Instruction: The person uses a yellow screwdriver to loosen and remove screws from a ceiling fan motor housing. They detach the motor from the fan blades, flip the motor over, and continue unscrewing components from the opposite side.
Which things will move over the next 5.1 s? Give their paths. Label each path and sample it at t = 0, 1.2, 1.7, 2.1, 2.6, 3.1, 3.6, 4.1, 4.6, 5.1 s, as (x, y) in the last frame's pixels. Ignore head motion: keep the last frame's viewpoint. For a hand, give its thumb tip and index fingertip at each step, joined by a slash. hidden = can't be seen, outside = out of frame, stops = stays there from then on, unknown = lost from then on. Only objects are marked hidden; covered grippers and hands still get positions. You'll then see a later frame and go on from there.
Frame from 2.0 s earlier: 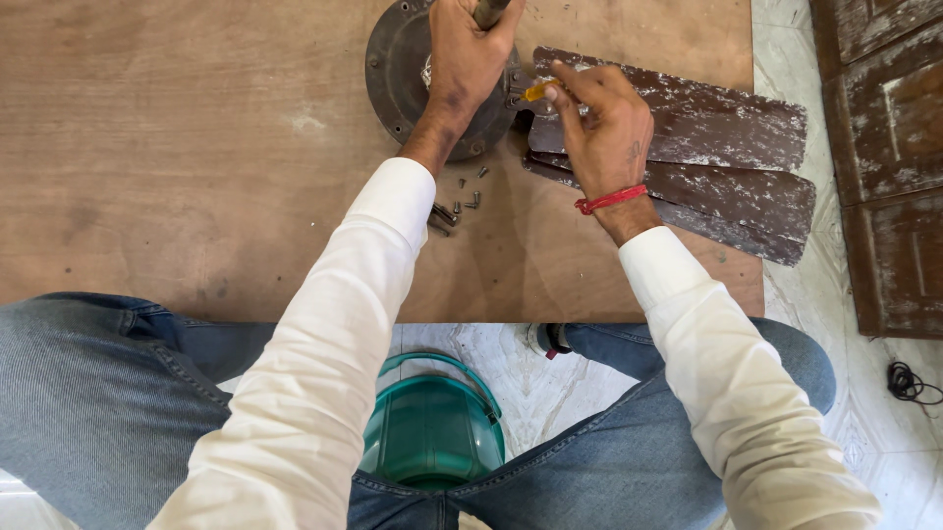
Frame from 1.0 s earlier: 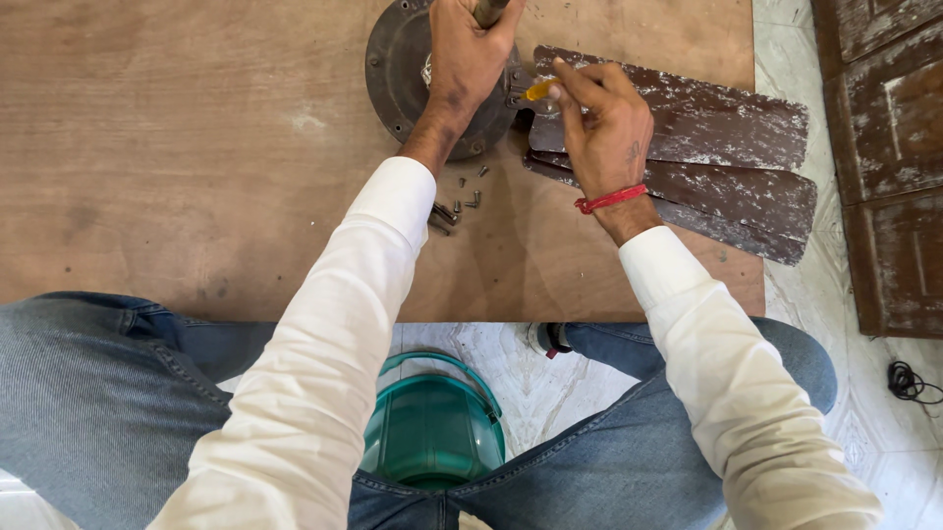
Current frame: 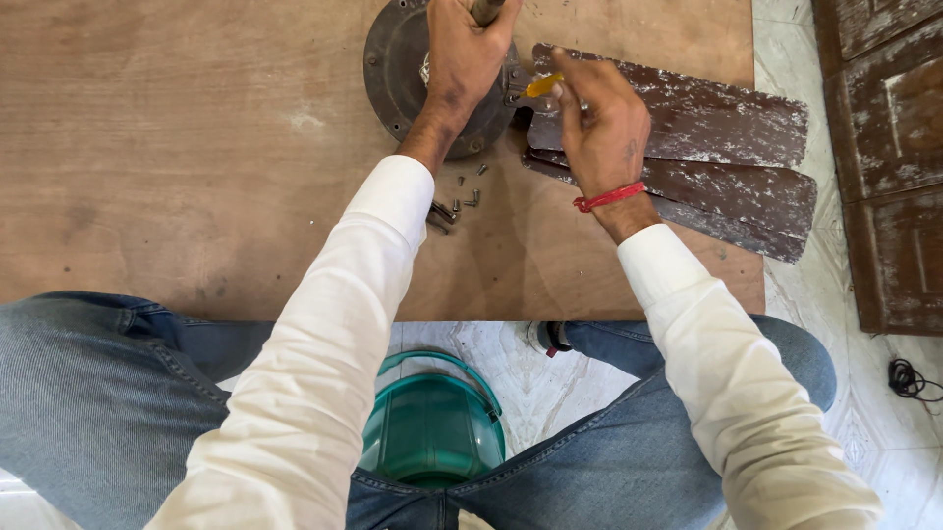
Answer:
yellow screwdriver: (541, 87) (538, 89) (539, 88) (540, 90) (546, 121) (532, 136) (521, 149) (511, 160) (543, 146) (567, 97)
small metal screw: (511, 97) (512, 99) (512, 99) (512, 98) (510, 98) (520, 94) (503, 129) (488, 161) (474, 191) (474, 191)
right hand: (560, 81)/(556, 47) (552, 86)/(551, 59) (554, 84)/(552, 56) (550, 87)/(555, 60) (566, 84)/(562, 57) (527, 111)/(534, 88) (528, 106)/(526, 96) (493, 181)/(489, 168) (533, 152)/(526, 127) (570, 82)/(578, 62)

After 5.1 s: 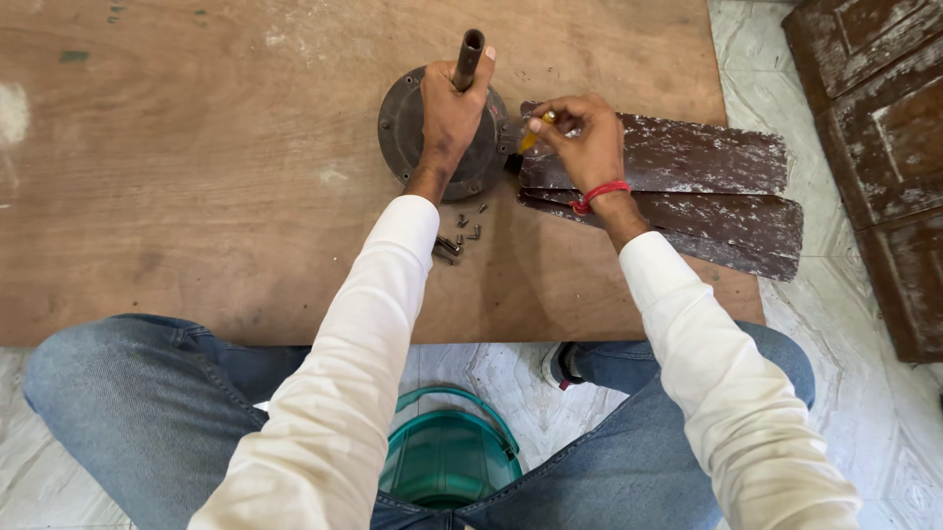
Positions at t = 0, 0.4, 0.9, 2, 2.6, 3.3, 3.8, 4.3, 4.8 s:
yellow screwdriver: (532, 137) (531, 120) (519, 126) (530, 123) (527, 119) (525, 120) (521, 118) (520, 114) (523, 108)
small metal screw: (505, 127) (505, 127) (504, 131) (510, 152) (504, 151) (504, 148) (504, 146) stops
left hand: (491, 52)/(465, 104) (490, 54)/(475, 105) (494, 61)/(474, 100) (504, 64)/(483, 113) (504, 65)/(478, 113) (499, 65)/(474, 112) (498, 63)/(478, 110) (497, 65)/(485, 108) (498, 63)/(474, 109)
right hand: (533, 124)/(538, 108) (544, 105)/(545, 104) (529, 123)/(534, 115) (537, 122)/(544, 121) (539, 125)/(541, 122) (538, 119)/(543, 120) (529, 123)/(532, 119) (527, 122)/(523, 100) (528, 114)/(528, 92)

